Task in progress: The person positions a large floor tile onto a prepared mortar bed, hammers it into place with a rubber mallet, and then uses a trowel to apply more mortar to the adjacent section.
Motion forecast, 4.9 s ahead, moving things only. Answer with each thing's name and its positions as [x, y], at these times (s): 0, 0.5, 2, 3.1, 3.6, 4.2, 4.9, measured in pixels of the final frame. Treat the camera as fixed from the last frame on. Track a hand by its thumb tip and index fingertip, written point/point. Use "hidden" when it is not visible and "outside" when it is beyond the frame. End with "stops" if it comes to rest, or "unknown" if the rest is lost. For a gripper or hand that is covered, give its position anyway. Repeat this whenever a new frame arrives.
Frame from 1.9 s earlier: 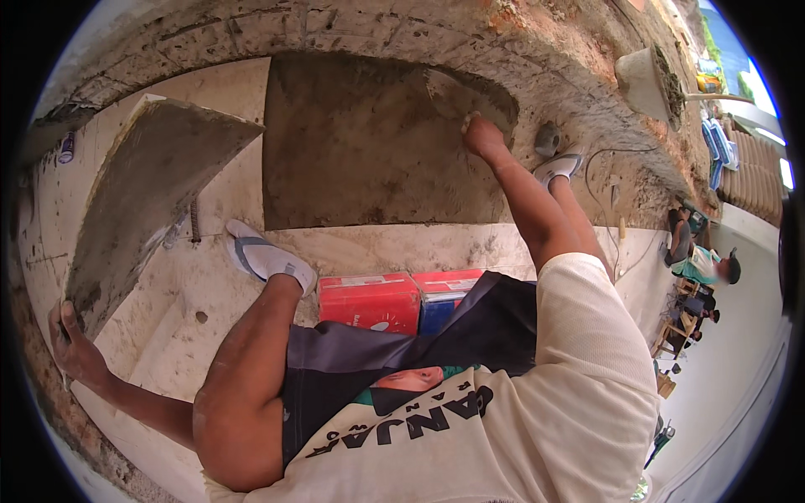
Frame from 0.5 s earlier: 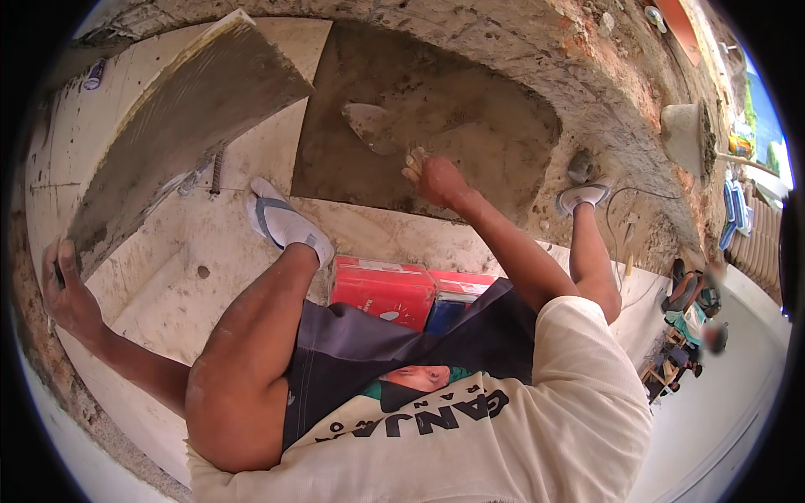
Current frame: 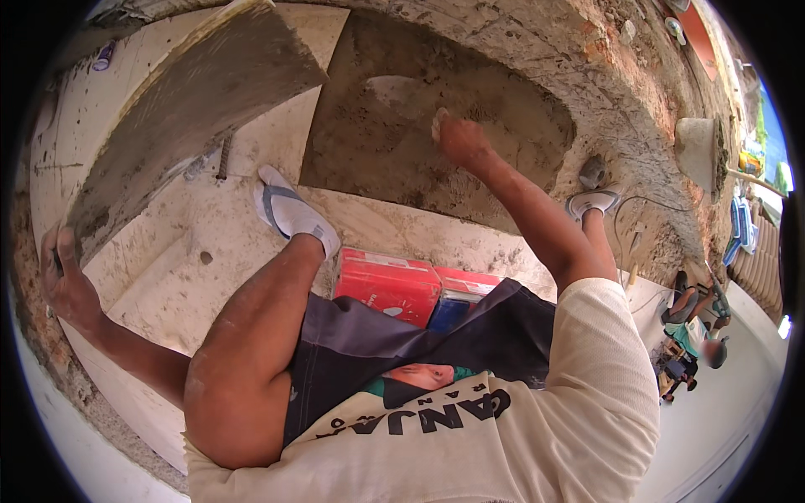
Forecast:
large mortar-backed floor tile: [189, 116] [188, 120] [189, 114] [184, 114] [170, 126] [181, 117] [173, 118]
wooden-handled trowel: [410, 103] [432, 83] [482, 101] [415, 61] [485, 100] [465, 108] [457, 145]
left hand: [62, 231]/[59, 227] [74, 217]/[67, 217] [70, 226]/[66, 227] [69, 227]/[65, 224] [67, 231]/[63, 230] stops
right hand: [439, 131]/[445, 124] [451, 105]/[459, 105] [470, 117]/[480, 121] [412, 88]/[423, 84] [488, 123]/[496, 127] [467, 132]/[477, 131] [472, 180]/[482, 175]

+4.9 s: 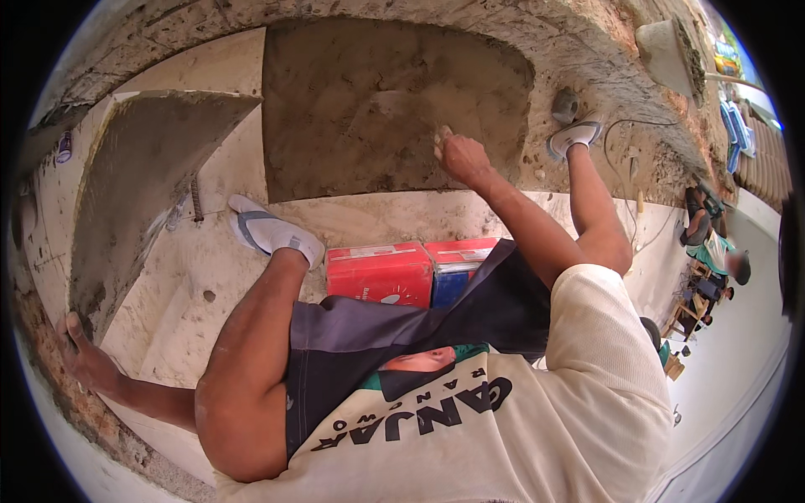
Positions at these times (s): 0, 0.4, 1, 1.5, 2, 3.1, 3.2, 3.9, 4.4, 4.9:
wooden-handled trowel: [413, 118] [452, 87] [497, 78] [475, 96] [440, 157] [494, 85] [471, 78] [283, 85] [311, 99] [291, 62]
right hand: [437, 148]/[447, 141] [462, 115]/[473, 110] [501, 99]/[512, 103] [486, 110]/[483, 118] [458, 183]/[468, 174] [494, 87]/[485, 96] [470, 82]/[461, 94] [291, 103]/[295, 97] [328, 108]/[338, 110] [285, 78]/[299, 77]

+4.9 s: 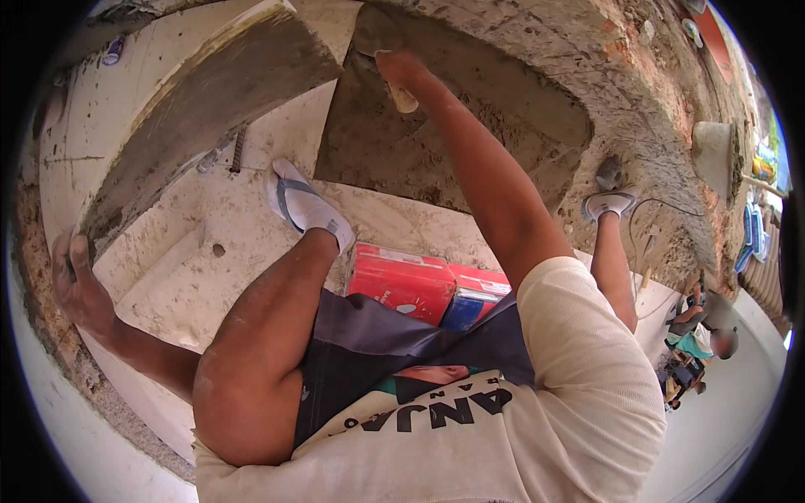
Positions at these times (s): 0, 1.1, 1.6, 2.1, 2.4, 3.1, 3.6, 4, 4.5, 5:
wooden-handled trowel: [381, 48] [451, 88] [377, 173] [498, 182] [473, 186] [554, 233] [509, 223] [476, 217] [515, 197] [500, 186]
left hand: [75, 234]/[70, 228] [76, 236]/[72, 227] [74, 233]/[80, 233] [73, 226]/[76, 227] [69, 222]/[69, 224] [73, 216]/[67, 218] [73, 219]/[72, 225] [78, 223]/[80, 225] stops
right hand: [371, 61]/[382, 65] [445, 110]/[459, 111] [401, 206]/[411, 194] [503, 212]/[514, 211] [481, 221]/[493, 218] [527, 245]/[532, 256] [486, 242]/[495, 247] [458, 234]/[467, 240] [497, 217]/[499, 221] [483, 213]/[489, 215]

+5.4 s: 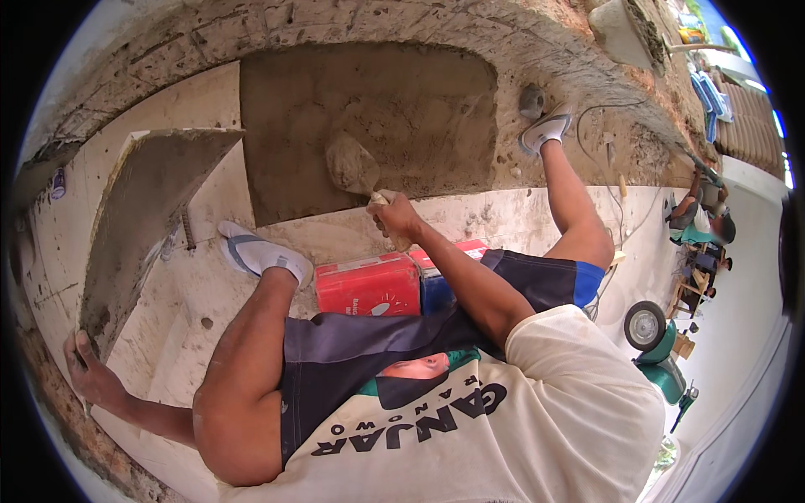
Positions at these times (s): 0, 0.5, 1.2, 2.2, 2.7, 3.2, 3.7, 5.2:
large mortar-backed floor tile: [138, 216] [149, 202] [135, 226] [145, 220] [144, 223] [150, 216] [144, 211] [136, 225]
wooden-handled trowel: [361, 177] [575, 70] [591, 71] [372, 128] [323, 126] [407, 91] [698, 59] [327, 180]
right hand: [371, 208]/[374, 210] [572, 94]/[560, 83] [566, 88]/[579, 90] [362, 160]/[375, 151] [315, 154]/[317, 156] [415, 123]/[405, 118] [672, 63]/[678, 69] [352, 186]/[358, 178]

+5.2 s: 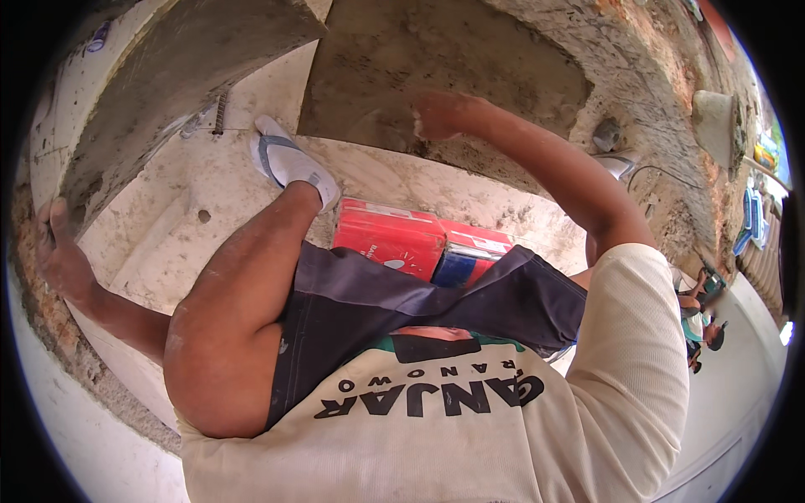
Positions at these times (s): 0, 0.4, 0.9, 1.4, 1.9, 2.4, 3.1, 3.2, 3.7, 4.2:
large mortar-backed floor tile: [170, 86] [173, 77] [174, 71] [173, 74] [176, 73] stops
wooden-handled trowel: [392, 113] [483, 150] [558, 189] [515, 144] [336, 107] [357, 102] [414, 78] [433, 82] [403, 34] [388, 11]
left hand: [57, 194]/[55, 200] [56, 198]/[58, 196] [54, 191]/[55, 191] [61, 191]/[58, 193] [57, 199]/[62, 196] [61, 195]/[61, 196] [67, 192]/[63, 194] [67, 191]/[63, 193] stops
right hand: [417, 131]/[423, 126] [506, 166]/[512, 160] [583, 198]/[587, 194] [530, 170]/[536, 163] [324, 142]/[339, 141] [346, 135]/[363, 130] [402, 103]/[413, 106] [416, 102]/[426, 107] [397, 56]/[413, 61] [375, 28]/[389, 35]

